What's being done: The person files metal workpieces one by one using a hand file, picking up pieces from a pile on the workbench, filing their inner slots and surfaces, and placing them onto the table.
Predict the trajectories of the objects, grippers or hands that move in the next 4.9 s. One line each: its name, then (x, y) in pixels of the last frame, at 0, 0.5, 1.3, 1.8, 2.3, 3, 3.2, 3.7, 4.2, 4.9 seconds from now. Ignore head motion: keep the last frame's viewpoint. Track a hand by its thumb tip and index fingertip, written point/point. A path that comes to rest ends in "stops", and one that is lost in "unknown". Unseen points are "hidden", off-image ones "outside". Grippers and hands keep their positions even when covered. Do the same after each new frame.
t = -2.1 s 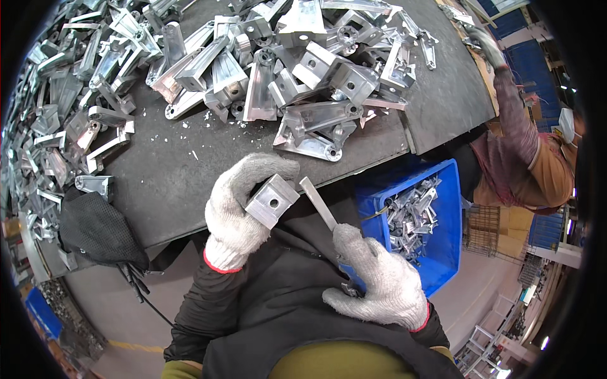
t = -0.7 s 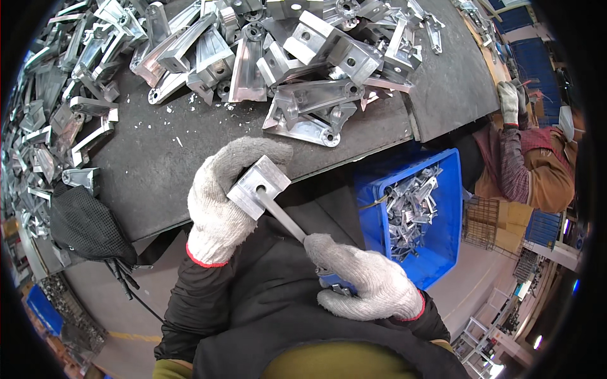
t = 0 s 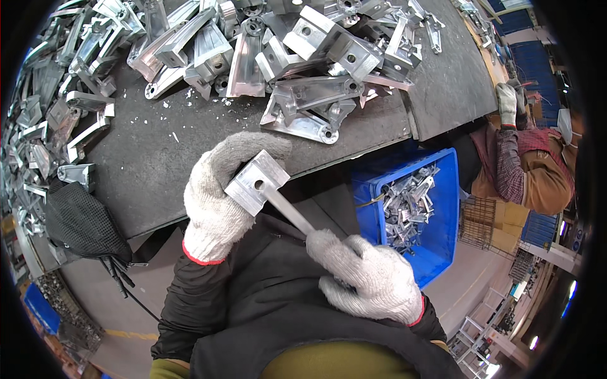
blue-handled flat file: (308, 230) (311, 226) (336, 212) (329, 208) (304, 215) (301, 221) (301, 217) (305, 228) (288, 224) (330, 206)
slotted silver metal bracket: (257, 183) (259, 182) (273, 166) (267, 177) (270, 188) (268, 184) (268, 185) (265, 186) (261, 188) (278, 174)
left hand: (254, 179)/(260, 138) (264, 179)/(264, 138) (278, 157)/(285, 132) (275, 165)/(283, 139) (253, 168)/(261, 143) (253, 169)/(254, 142) (253, 169)/(255, 143) (267, 181)/(252, 140) (247, 177)/(251, 141) (278, 158)/(278, 135)
right hand: (324, 295)/(309, 250) (328, 286)/(312, 245) (351, 251)/(322, 227) (339, 268)/(320, 226) (329, 280)/(305, 231) (323, 284)/(298, 234) (323, 280)/(294, 232) (336, 272)/(296, 235) (323, 295)/(293, 239) (353, 249)/(302, 210)

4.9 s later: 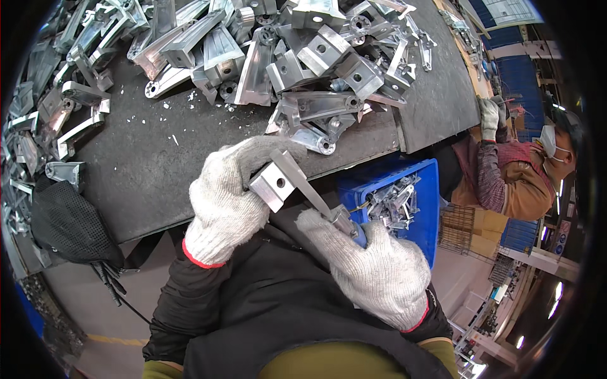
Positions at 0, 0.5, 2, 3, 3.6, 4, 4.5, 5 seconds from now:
blue-handled flat file: (326, 212) (328, 209) (330, 212) (312, 225) (309, 224) (323, 219) (329, 213) (325, 212)
slotted silver metal bracket: (276, 182) (280, 178) (282, 173) (258, 190) (261, 188) (268, 178) (275, 175) (273, 173)
left hand: (277, 166)/(276, 144) (284, 166)/(290, 146) (281, 177)/(296, 144) (251, 165)/(263, 146) (254, 170)/(265, 150) (267, 165)/(273, 145) (279, 173)/(290, 147) (275, 170)/(283, 142)
right hand: (347, 252)/(301, 217) (343, 249)/(303, 216) (346, 257)/(309, 217) (331, 270)/(302, 221) (331, 272)/(295, 234) (344, 260)/(309, 228) (346, 251)/(305, 219) (340, 252)/(304, 218)

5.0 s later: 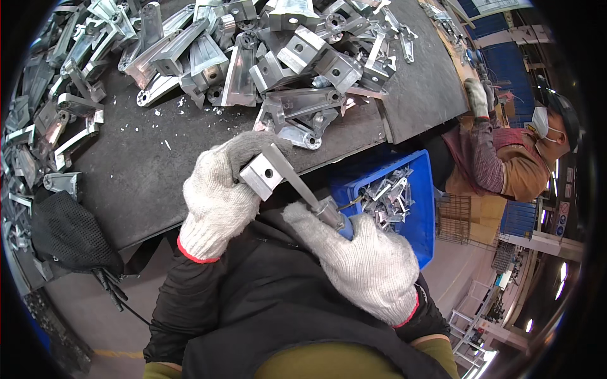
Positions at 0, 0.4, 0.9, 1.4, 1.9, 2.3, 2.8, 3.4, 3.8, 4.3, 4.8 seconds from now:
blue-handled flat file: (317, 206) (298, 227) (265, 246) (301, 213) (324, 200) (327, 194) (310, 203) (321, 203) (324, 201) (321, 213) (323, 210)
slotted silver metal bracket: (266, 172) (243, 196) (248, 189) (437, 121) (402, 43) (428, 58) stops
slotted silver metal bracket: hidden hidden hidden hidden hidden hidden hidden hidden (455, 70) (244, 162) (220, 183)
left hand: (266, 168)/(272, 141) (245, 186)/(254, 154) (225, 170)/(257, 150) (443, 130)/(434, 116) (400, 41)/(384, 16) (420, 48)/(409, 31) (397, 17)/(394, 11) (381, 39)/(376, 37) (446, 61)/(464, 48) (273, 155)/(225, 156) (236, 177)/(235, 137)
right hand: (335, 244)/(297, 212) (310, 297)/(291, 240) (311, 307)/(267, 256) (327, 274)/(302, 215) (343, 246)/(325, 194) (345, 237)/(331, 189) (341, 257)/(311, 205) (335, 256)/(317, 197) (346, 263)/(324, 202) (334, 284)/(331, 208) (325, 285)/(329, 198)

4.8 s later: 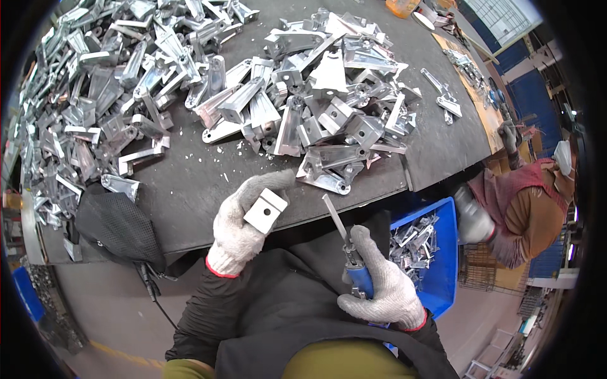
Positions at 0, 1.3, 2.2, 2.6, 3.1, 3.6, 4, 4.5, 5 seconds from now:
blue-handled flat file: (347, 242) (310, 258) (313, 253) (315, 253) (333, 240) (314, 245) (310, 238) (308, 241) (307, 245)
slotted silver metal bracket: (266, 210) (274, 216) (274, 215) (276, 212) (281, 205) (281, 213) stops
left hand: (280, 208)/(282, 176) (278, 209)/(285, 184) (274, 206)/(287, 185) (270, 203)/(288, 185) (291, 197)/(292, 176) (287, 202)/(295, 186) (293, 212)/(292, 183) (291, 210)/(296, 189) (288, 204)/(296, 185)
right hand: (341, 304)/(353, 232) (340, 293)/(319, 259) (336, 299)/(322, 261) (337, 300)/(320, 259) (348, 270)/(328, 250) (337, 292)/(317, 252) (333, 292)/(313, 247) (331, 295)/(312, 252) (334, 294)/(307, 253)

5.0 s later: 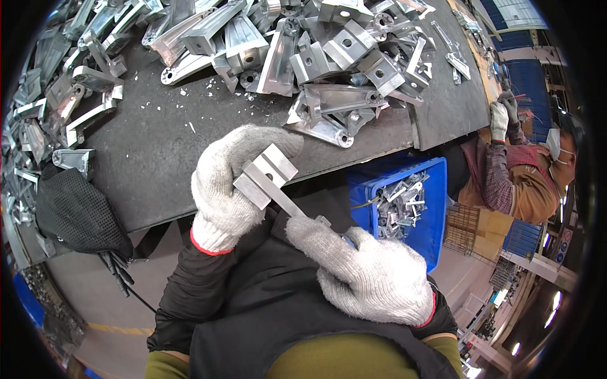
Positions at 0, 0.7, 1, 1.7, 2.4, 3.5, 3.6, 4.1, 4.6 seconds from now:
blue-handled flat file: (298, 215) (297, 215) (304, 211) (285, 223) (304, 211) (337, 192) stops
slotted silver metal bracket: (266, 176) (265, 177) (263, 177) (261, 185) (264, 181) (286, 161) stops
left hand: (274, 164)/(284, 138) (274, 175)/(275, 138) (273, 172)/(277, 138) (254, 169)/(268, 145) (275, 166)/(268, 131) (291, 153)/(292, 129) (292, 155)/(295, 130) (289, 154)/(294, 130) (288, 152)/(292, 127)
right hand: (331, 273)/(300, 227) (328, 273)/(299, 227) (329, 270)/(297, 225) (331, 296)/(298, 230) (333, 272)/(301, 226) (363, 242)/(326, 203) stops

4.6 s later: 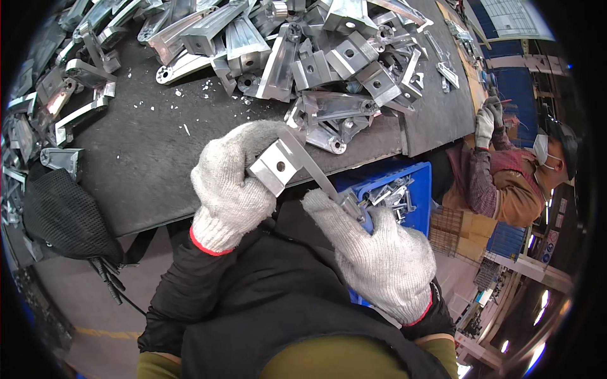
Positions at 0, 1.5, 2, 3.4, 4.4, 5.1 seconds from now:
blue-handled flat file: (334, 196) (300, 213) (296, 198) (312, 213) (317, 223) (315, 218)
slotted silver metal bracket: (278, 166) (410, 160) (441, 53) stops
slotted silver metal bracket: hidden hidden hidden (252, 175) (288, 191) (283, 192)
left hand: (285, 157)/(289, 132) (457, 161)/(452, 122) (424, 55)/(421, 35) (288, 186)/(273, 143) (296, 188)/(290, 150) (284, 188)/(263, 147)
right hand: (354, 247)/(317, 206) (301, 252)/(294, 197) (307, 255)/(297, 193) (323, 274)/(324, 215) (335, 280)/(327, 229) (332, 281)/(320, 229)

